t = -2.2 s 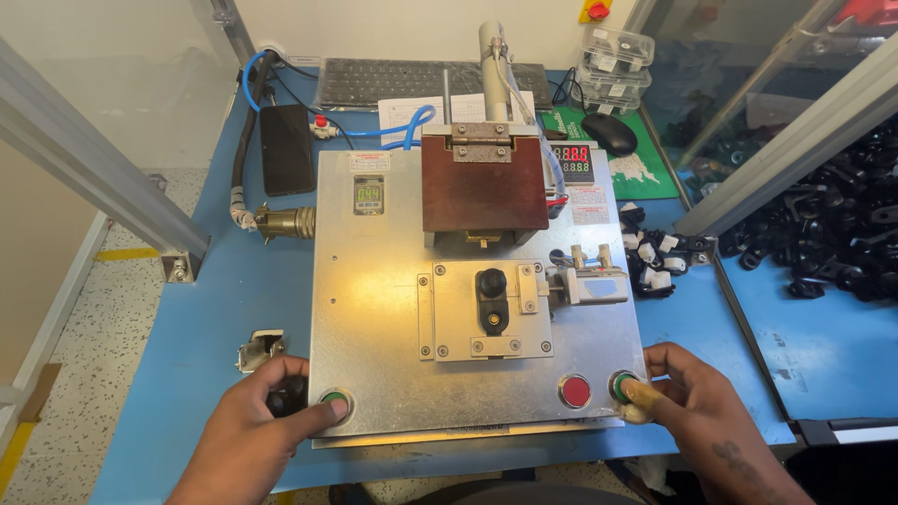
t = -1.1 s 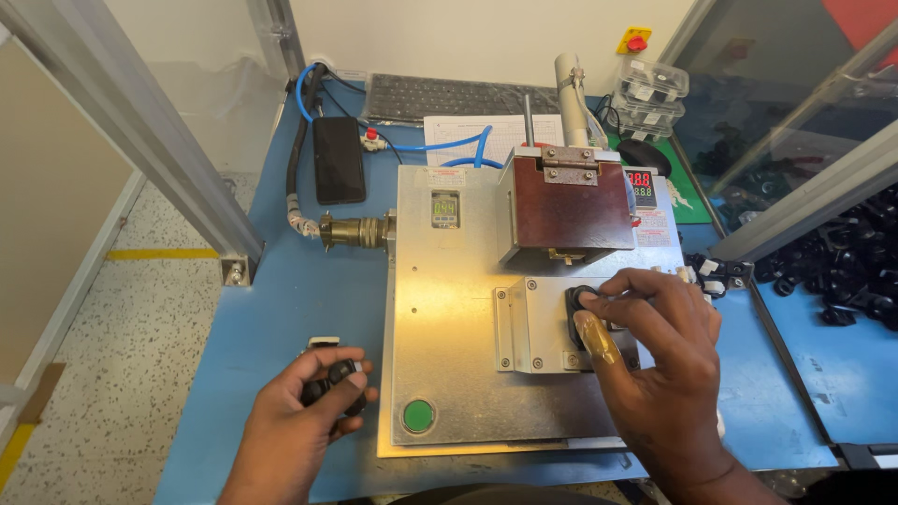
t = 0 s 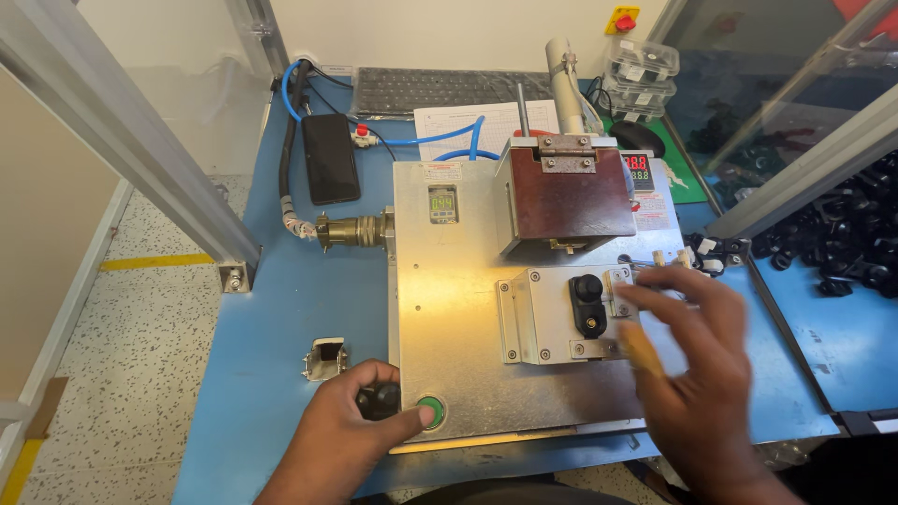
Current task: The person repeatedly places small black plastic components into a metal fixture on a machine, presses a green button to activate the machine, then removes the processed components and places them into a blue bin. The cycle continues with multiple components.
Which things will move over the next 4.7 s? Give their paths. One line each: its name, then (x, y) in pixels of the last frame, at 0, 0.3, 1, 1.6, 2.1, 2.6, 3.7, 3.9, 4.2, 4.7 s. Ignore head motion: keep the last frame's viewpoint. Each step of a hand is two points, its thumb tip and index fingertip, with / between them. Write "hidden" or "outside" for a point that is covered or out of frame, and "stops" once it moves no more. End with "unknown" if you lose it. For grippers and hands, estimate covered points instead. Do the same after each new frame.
black plastic component: (376, 400) (386, 401) (385, 401) (543, 346) (607, 297) (364, 346) (390, 407) stops
black plastic component: (588, 304) (588, 304) (588, 304) (588, 304) (607, 316) (390, 337) hidden hidden hidden hidden
black plastic component: hidden hidden hidden (713, 296) (676, 307) (627, 322) (606, 311) stops
left hand: (435, 409)/(414, 392) (442, 408)/(420, 404) (442, 409)/(406, 403) (583, 344)/(561, 324) (631, 308)/(616, 282) (404, 332)/(401, 323) (451, 415)/(425, 398) (457, 409)/(425, 401) (458, 408)/(425, 400) (446, 412)/(415, 396)
right hand: (624, 335)/(626, 299) (704, 385)/(714, 378) (695, 377)/(691, 384) (724, 313)/(716, 289) (686, 431)/(656, 398) (651, 332)/(638, 306) (598, 310)/(608, 284) (598, 308)/(608, 284) (635, 322)/(651, 266) (692, 389)/(701, 367)

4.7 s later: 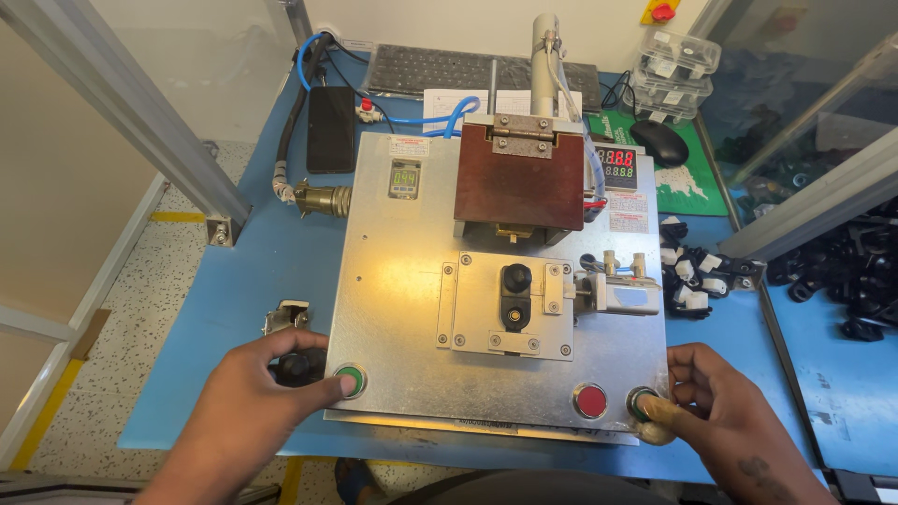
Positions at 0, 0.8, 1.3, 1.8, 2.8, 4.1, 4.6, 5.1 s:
black plastic component: (515, 296) (516, 294) (566, 291) (523, 291) (526, 299) (479, 274) (412, 239) (243, 341)
black plastic component: hidden hidden hidden hidden hidden (736, 302) (736, 302) (687, 305)
left hand: (354, 383)/(333, 364) outside unknown
right hand: (643, 399)/(664, 378) (501, 302)/(517, 266) (568, 283)/(581, 274) (544, 271)/(546, 302) (641, 390)/(633, 394) (616, 433)/(603, 398) (619, 404)/(625, 379) (696, 323)/(714, 309)

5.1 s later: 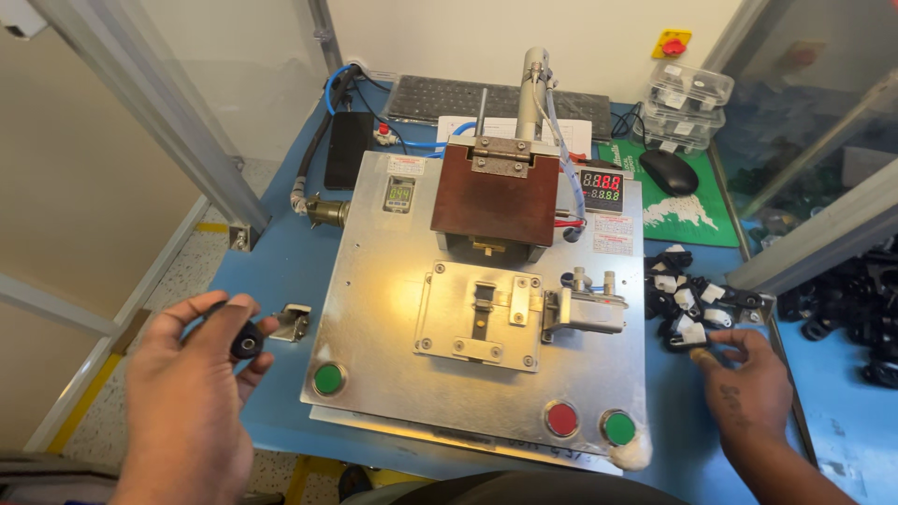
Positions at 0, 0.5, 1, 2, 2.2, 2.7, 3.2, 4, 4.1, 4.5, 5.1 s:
black plastic component: (239, 337) (296, 360) (321, 385) (318, 387) (316, 390) (322, 391) (322, 392) (307, 376) (307, 378) (309, 370) (319, 365)
black plastic component: (688, 337) (636, 294) (482, 309) (491, 310) (495, 313) (511, 322) (511, 322) (501, 314) (500, 315) (502, 318) (494, 317)
left hand: (238, 300)/(222, 297) (310, 341)/(308, 342) (333, 385)/(330, 369) (337, 374)/(340, 365) (339, 380)/(336, 374) (347, 390)/(338, 380) (351, 391)/(340, 376) (330, 352)/(323, 364) (328, 351)/(322, 363) (332, 348)/(323, 357) (336, 342)/(327, 355)
right hand: (697, 356)/(718, 343) (644, 318)/(649, 285) (466, 310)/(482, 289) (462, 301)/(474, 269) (471, 316)/(480, 268) (607, 490)/(628, 440) (615, 471)/(621, 442) (466, 310)/(473, 277) (466, 311)/(472, 278) (462, 318)/(464, 290) (457, 310)/(457, 284)

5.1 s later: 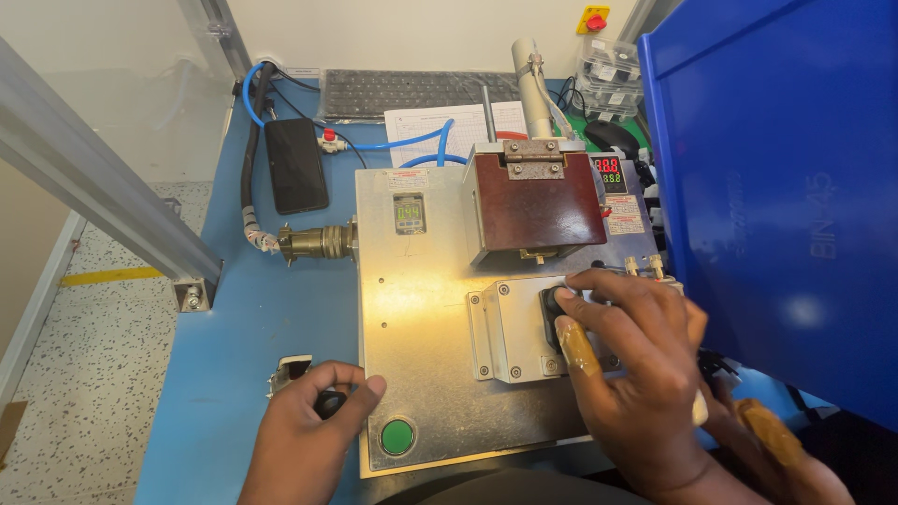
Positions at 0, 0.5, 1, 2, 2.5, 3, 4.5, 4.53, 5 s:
black plastic component: (330, 404) (335, 400) (339, 405) (345, 398) (353, 418) (350, 375) outside outside hidden
black plastic component: (557, 316) (559, 311) (561, 308) (561, 311) (561, 311) (561, 311) (1, 473) outside hidden
left hand: (383, 379)/(370, 394) (387, 369)/(383, 400) (386, 372)/(389, 413) (389, 369)/(369, 423) (411, 416)/(394, 409) (418, 382)/(381, 331) (44, 459)/outside outside unknown
right hand: (563, 322)/(562, 297) (556, 309)/(561, 295) (552, 308)/(559, 285) (642, 424)/(657, 387) (655, 439)/(671, 405) (625, 441)/(630, 393) (604, 411)/(618, 393) (604, 408)/(618, 390) (608, 384)/(628, 378)

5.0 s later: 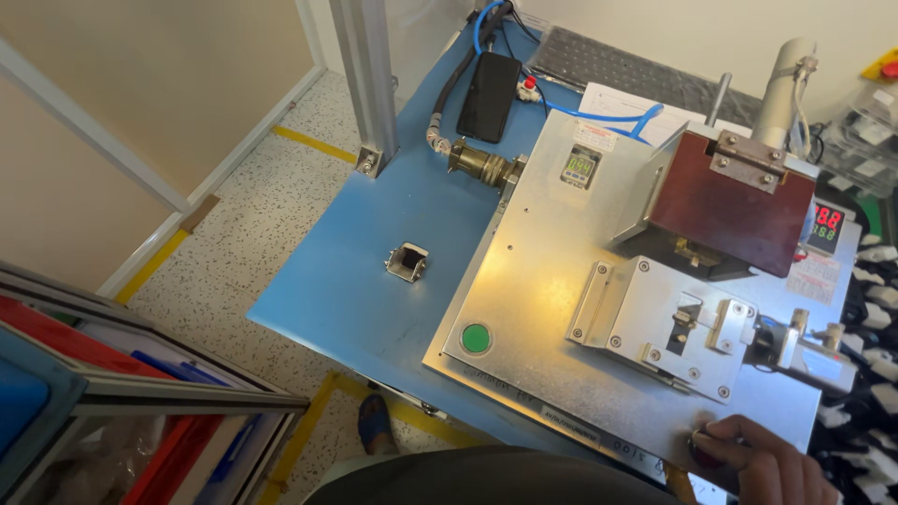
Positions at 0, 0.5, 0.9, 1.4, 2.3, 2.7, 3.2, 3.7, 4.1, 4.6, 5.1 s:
right hand: (697, 450)/(725, 456) (675, 468)/(712, 449) (673, 452)/(703, 440) (669, 468)/(717, 446) outside outside outside outside outside outside outside

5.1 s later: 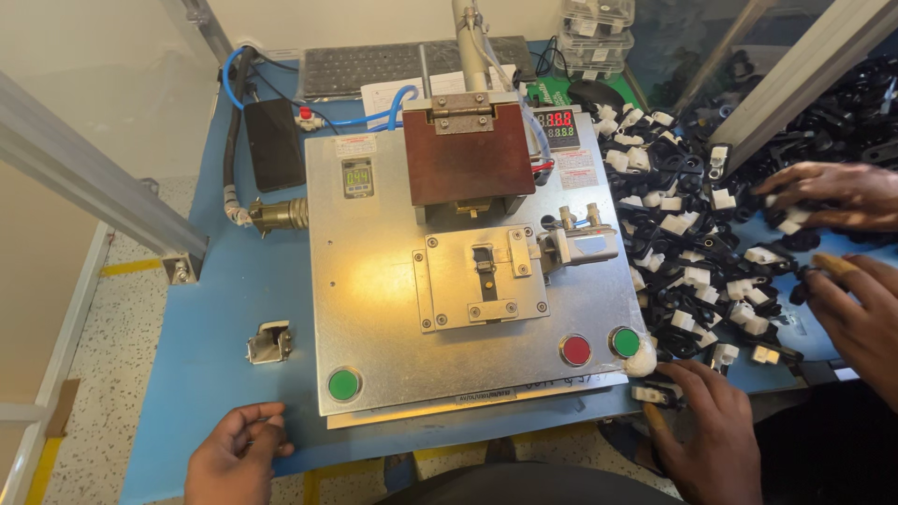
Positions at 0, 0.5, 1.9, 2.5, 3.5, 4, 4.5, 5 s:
left hand: (273, 426)/(276, 412) (275, 428)/(278, 417) (278, 426)/(279, 417) (309, 426)/(310, 415) (288, 488)/(287, 472) (251, 465)/(253, 448) (219, 454)/(226, 439) (223, 433)/(232, 421)
right hand: (647, 416)/(664, 371) (654, 415)/(670, 369) (681, 214)/(707, 173) (646, 260)/(653, 218) (676, 161)/(669, 131) (623, 218)/(617, 181) (630, 215)/(622, 168) (633, 188)/(634, 169)

